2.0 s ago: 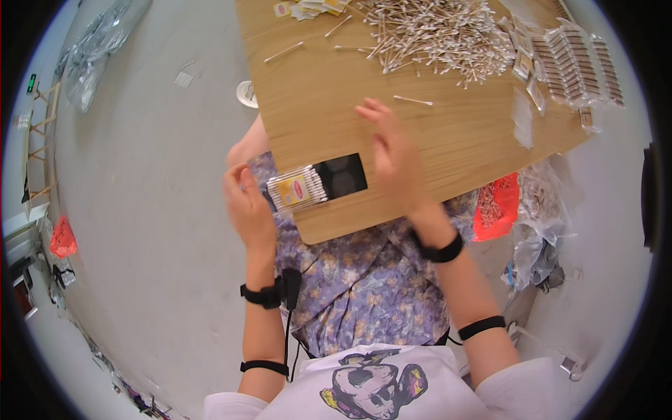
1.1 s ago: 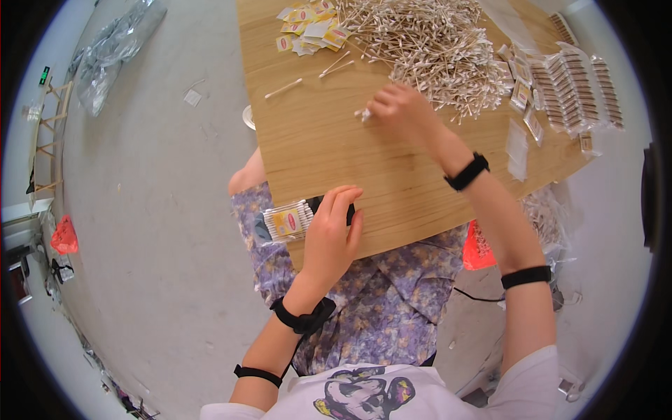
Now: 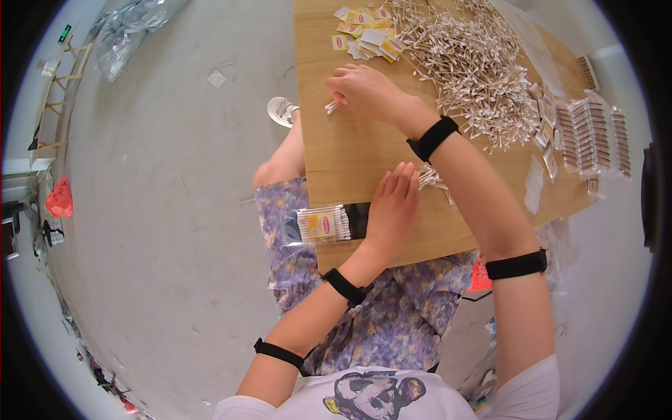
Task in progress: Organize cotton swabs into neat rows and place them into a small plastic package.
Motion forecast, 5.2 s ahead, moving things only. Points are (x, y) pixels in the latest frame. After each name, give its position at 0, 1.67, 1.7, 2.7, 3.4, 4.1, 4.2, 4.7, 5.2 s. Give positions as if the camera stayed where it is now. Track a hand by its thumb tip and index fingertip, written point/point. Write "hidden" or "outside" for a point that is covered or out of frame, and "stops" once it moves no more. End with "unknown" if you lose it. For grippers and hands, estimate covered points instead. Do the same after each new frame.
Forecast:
bunch of cotton swabs: (333, 106) (400, 199) (401, 198) (404, 206) (416, 204) (405, 213) (404, 211) (397, 204) (400, 203)
left hand: (413, 200)/(414, 172) (387, 209)/(388, 206) (389, 208)/(390, 205) (397, 214)/(400, 208) (407, 211)/(409, 207) (391, 216)/(394, 214) (393, 217)/(396, 215) (418, 234)/(413, 191) (417, 235)/(402, 184)
right hand: (346, 98)/(347, 97) (470, 195)/(476, 186) (469, 202)/(474, 195) (425, 213)/(424, 204) (441, 213)/(443, 206) (464, 202)/(464, 198) (442, 198)/(441, 194) (444, 211)/(443, 207) (453, 217)/(456, 215)

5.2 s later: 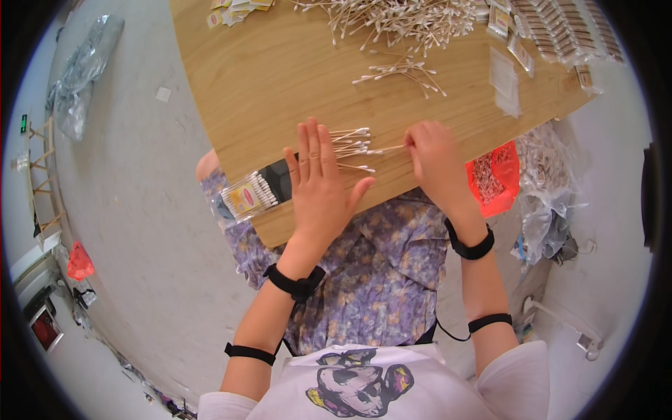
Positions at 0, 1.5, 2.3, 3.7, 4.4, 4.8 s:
single cotton swab: hidden (364, 155) (519, 195) hidden hidden hidden
left hand: (370, 179)/(324, 128) (352, 156)/(347, 152) (336, 174)/(328, 129) (270, 139)/(276, 103) (280, 150)/(289, 113) (302, 164)/(293, 129)
right hand: (412, 147)/(413, 143) (374, 154)/(367, 146) (521, 208)/(530, 195) (419, 119)/(396, 94) (416, 134)/(385, 105) (380, 142)/(378, 128)

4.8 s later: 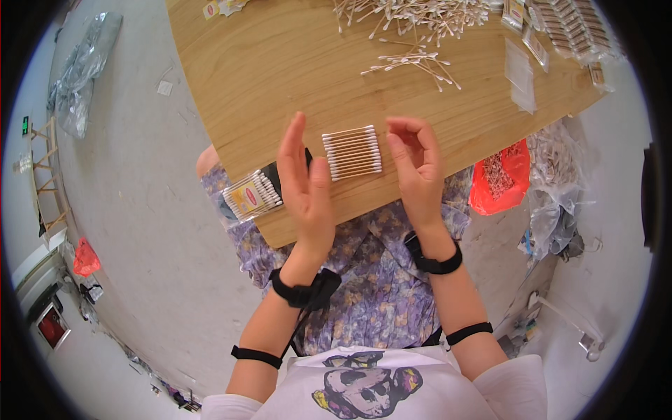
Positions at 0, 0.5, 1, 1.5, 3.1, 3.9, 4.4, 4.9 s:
single cotton swab: hidden hidden (356, 148) (504, 165) hidden hidden hidden hidden
left hand: (307, 161)/(296, 123) (388, 221)/(367, 164) unknown
right hand: (390, 137)/(388, 121) (372, 151)/(377, 147) (374, 149)/(378, 145) (511, 178)/(516, 173) (402, 165)/(390, 158) (397, 157)/(386, 142) stops

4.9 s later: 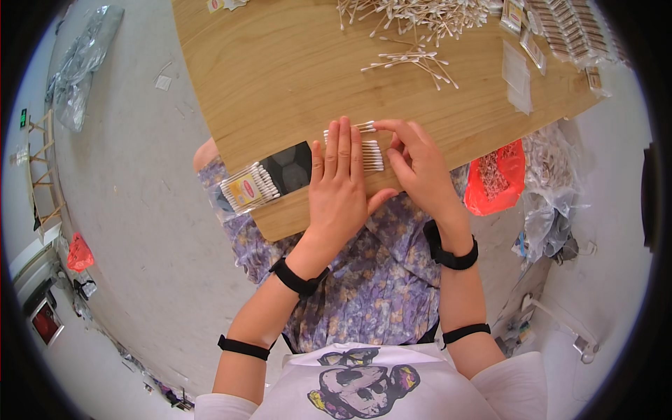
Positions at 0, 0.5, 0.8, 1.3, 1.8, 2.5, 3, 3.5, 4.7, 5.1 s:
bunch of cotton swabs: (355, 148) (356, 150) (356, 155) (340, 155) (308, 158) (309, 157) (309, 157) (272, 177) hidden hidden
left hand: (395, 191)/(352, 129) (393, 192)/(350, 130) (310, 177)/(272, 133) (258, 161)/(257, 126) (264, 147)/(267, 113) (281, 168)/(297, 169) (222, 178)/(230, 167) (226, 159)/(243, 175) (229, 161)/(238, 163) (255, 162)/(241, 143)
right hand: (394, 150)/(382, 134) (394, 149)/(383, 124) (397, 122)/(406, 91) (348, 113)/(353, 76) (315, 118)/(310, 81) (320, 118)/(305, 82) (319, 120)/(303, 85) (284, 134)/(268, 103) (251, 155)/(241, 112) (422, 72)/(410, 46)

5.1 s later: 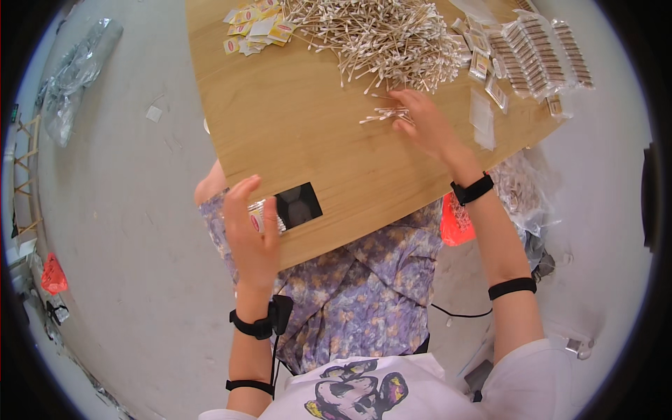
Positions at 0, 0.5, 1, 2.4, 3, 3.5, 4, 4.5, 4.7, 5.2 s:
bunch of cotton swabs: (391, 113) (334, 174) (347, 168) (348, 184) (348, 195) (339, 189) (336, 189) (330, 188) (329, 168) (330, 177)
left hand: (267, 198)/(254, 181) (334, 188)/(331, 142) (322, 182)/(325, 167) (340, 194)/(341, 184) (341, 204)/(340, 194) (339, 200)/(329, 159) (336, 200)/(331, 158) (361, 211)/(333, 166) (367, 188)/(332, 143) (374, 220)/(336, 170)
right hand: (400, 122)/(391, 100) (340, 180)/(335, 161) (365, 177)/(366, 162) (383, 104)/(375, 89) (375, 170)/(371, 159) (350, 173)/(351, 170) (343, 175)/(343, 172) (355, 166)/(349, 155) (385, 163)/(381, 148) (390, 175)/(389, 162)

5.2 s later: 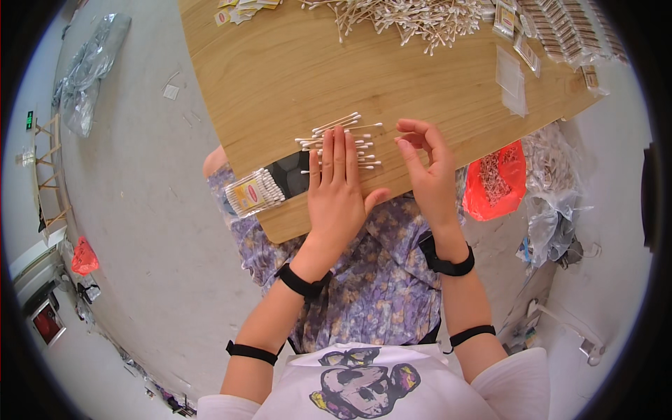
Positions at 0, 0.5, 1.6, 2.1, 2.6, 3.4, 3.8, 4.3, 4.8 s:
bunch of cotton swabs: (338, 143) (341, 129) (335, 133) (340, 147) stops
single cotton swab: hidden hidden hidden hidden hidden (341, 139) (366, 139) (508, 172) hidden
left hand: (389, 190)/(344, 135) (358, 138)/(319, 94) (275, 114)/(288, 87) (275, 161)/(281, 124) (338, 169)/(312, 130) unknown
right hand: (403, 140)/(402, 125) (418, 104)/(408, 95) (384, 89)/(360, 78) (406, 136)/(386, 111) (387, 139)/(387, 117) (364, 153)/(366, 150) (385, 146)/(386, 141) (512, 187)/(514, 177) (439, 161)/(436, 145)

